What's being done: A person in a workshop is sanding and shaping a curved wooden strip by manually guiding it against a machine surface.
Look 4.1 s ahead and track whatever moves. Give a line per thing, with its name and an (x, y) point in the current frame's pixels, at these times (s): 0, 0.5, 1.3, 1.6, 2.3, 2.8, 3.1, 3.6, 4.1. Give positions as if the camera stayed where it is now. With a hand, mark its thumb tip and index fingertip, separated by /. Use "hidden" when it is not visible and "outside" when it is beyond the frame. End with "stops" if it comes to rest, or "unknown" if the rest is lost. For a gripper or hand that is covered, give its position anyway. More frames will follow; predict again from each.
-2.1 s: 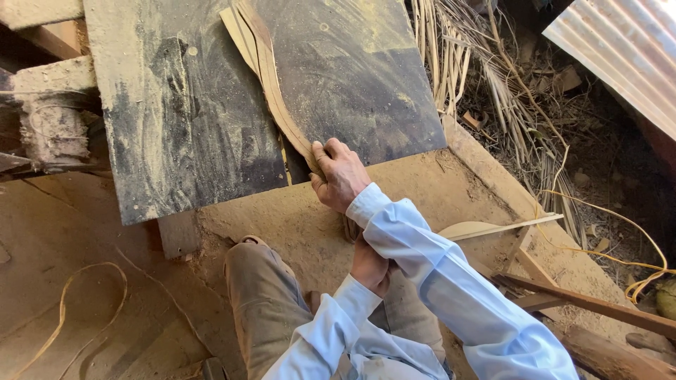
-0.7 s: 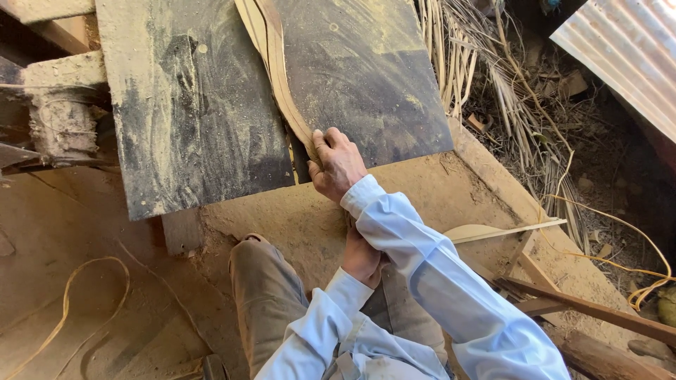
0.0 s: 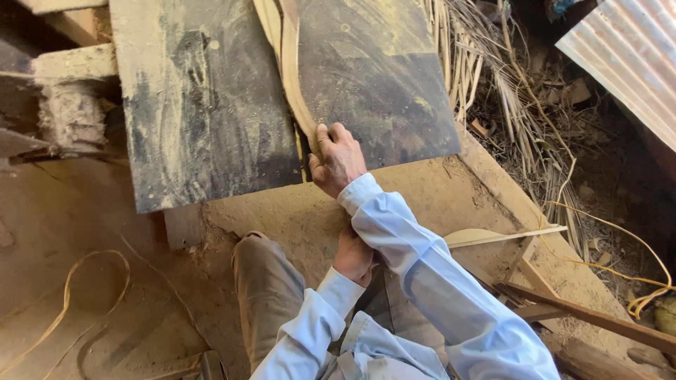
long curved wooden strip: (307, 125) (305, 125) (305, 126) (304, 124) (311, 139) (307, 130) (305, 131) (304, 124) (303, 121)
left hand: (375, 222)/(375, 218) (365, 219)/(364, 208) (365, 236)/(340, 213) (360, 231)/(333, 203) (355, 236)/(329, 214) (344, 227)/(323, 206) (341, 229)/(320, 209) (336, 220)/(318, 198) (331, 216)/(315, 195)
right hand: (312, 158)/(320, 126) (307, 159)/(317, 127) (305, 153)/(317, 121) (304, 149)/(315, 118) (326, 156)/(321, 137) (320, 146)/(315, 129) (318, 149)/(315, 129) (315, 139)/(311, 120) (313, 136)/(309, 116)

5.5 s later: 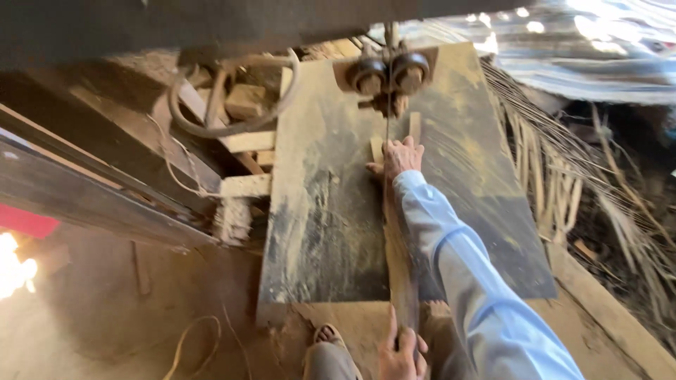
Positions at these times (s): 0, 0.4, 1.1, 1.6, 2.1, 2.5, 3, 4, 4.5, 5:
long curved wooden strip: (395, 232) (393, 234) (393, 239) (391, 235) (390, 232) (389, 229) (389, 230) (390, 224) stops
short pale wood offcut: (377, 154) (497, 152) hidden hidden hidden hidden hidden hidden hidden hidden
left hand: (409, 327)/(390, 305) (407, 326)/(388, 302) (421, 344)/(392, 306) (414, 346)/(384, 311) (412, 344)/(383, 309) (410, 338)/(382, 304) (406, 335)/(380, 301) (403, 327)/(380, 292) (401, 324)/(378, 288) (391, 323)/(372, 288)
right hand: (366, 163)/(388, 153) (487, 171)/(503, 165) (525, 315)/(520, 303) (400, 190)/(393, 173) (396, 193)/(394, 171) (396, 190)/(394, 168) (397, 188)/(396, 166) (396, 184)/(395, 161) (398, 197)/(384, 170) (397, 197)/(387, 171)

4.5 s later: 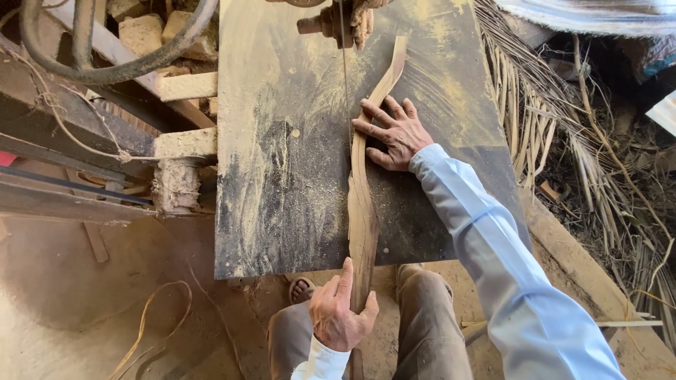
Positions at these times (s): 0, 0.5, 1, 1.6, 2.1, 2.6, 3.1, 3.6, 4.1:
long curved wooden strip: (359, 182) (358, 182) (357, 180) (356, 178) (357, 176) (357, 174) (357, 172) (357, 166) (358, 160)
left hand: (372, 293)/(347, 259) (362, 292)/(340, 258) (355, 293)/(336, 257) (355, 288)/(336, 253) (355, 282)/(335, 249) (353, 275)/(338, 247) (353, 272)/(340, 245) (356, 269)/(343, 242) (356, 265)/(344, 237)
right hand: (370, 153)/(353, 121) (368, 154)/(356, 122) (369, 153)/(360, 121) (367, 149)/(361, 117) (367, 146)/(361, 113) (367, 143)/(362, 110) (368, 139)/(363, 112) (362, 153)/(363, 123) (361, 149)/(361, 119)

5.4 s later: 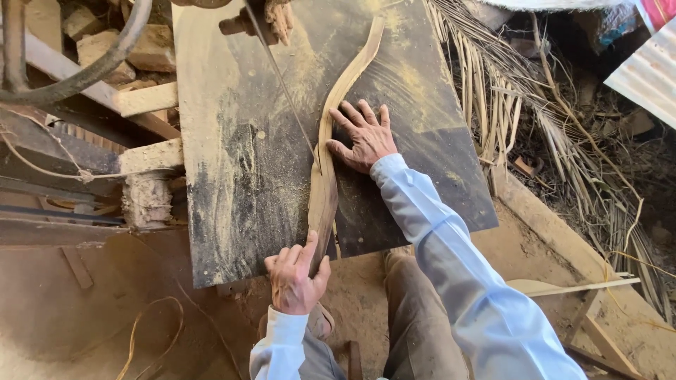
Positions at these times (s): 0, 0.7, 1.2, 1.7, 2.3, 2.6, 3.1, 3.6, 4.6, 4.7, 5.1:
long curved wooden strip: (324, 156) (324, 150) (323, 146) (321, 143) (321, 142) (323, 142) (321, 140) (320, 137) (315, 130) stops
left hand: (325, 257)/(314, 233) (326, 253)/(315, 227) (328, 248)/(316, 223) (329, 244)/(318, 220) (326, 245)/(315, 222) (325, 246)/(315, 223) (326, 241)/(315, 219) (327, 236)/(316, 215) (333, 229)/(321, 213) stops
right hand: (329, 143)/(331, 110) (326, 138)/(335, 105) (324, 134)/(335, 105) (324, 133)/(337, 106) (325, 135)/(336, 106) (325, 135)/(335, 107) (323, 131)/(337, 105) (322, 127)/(339, 102) (323, 142)/(320, 119) stops

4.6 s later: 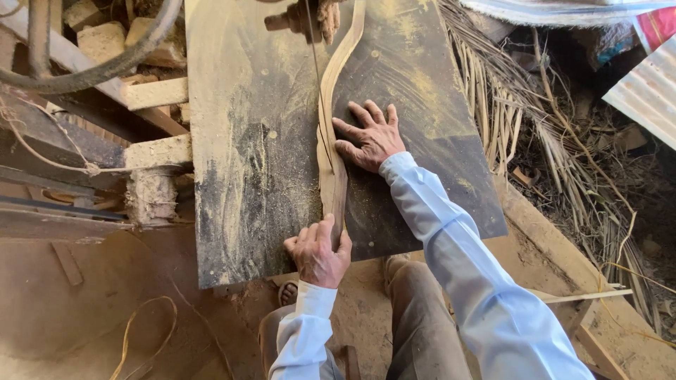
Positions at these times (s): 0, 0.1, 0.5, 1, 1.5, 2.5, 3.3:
long curved wooden strip: (327, 132) (326, 131) (325, 130) (321, 130) (320, 132) (318, 129) (314, 126)
left hand: (342, 233)/(332, 215) (343, 232)/(332, 215) (347, 232)/(333, 218) (352, 242)/(335, 222) (350, 242)/(335, 222) (360, 236)/(338, 220) (364, 229)/(340, 214)
right hand: (335, 144)/(332, 121) (334, 143)/(332, 122) (332, 142)/(333, 120) (329, 139)/(334, 115) (328, 141)/(336, 114) (325, 147)/(335, 113) (323, 140)/(337, 107)

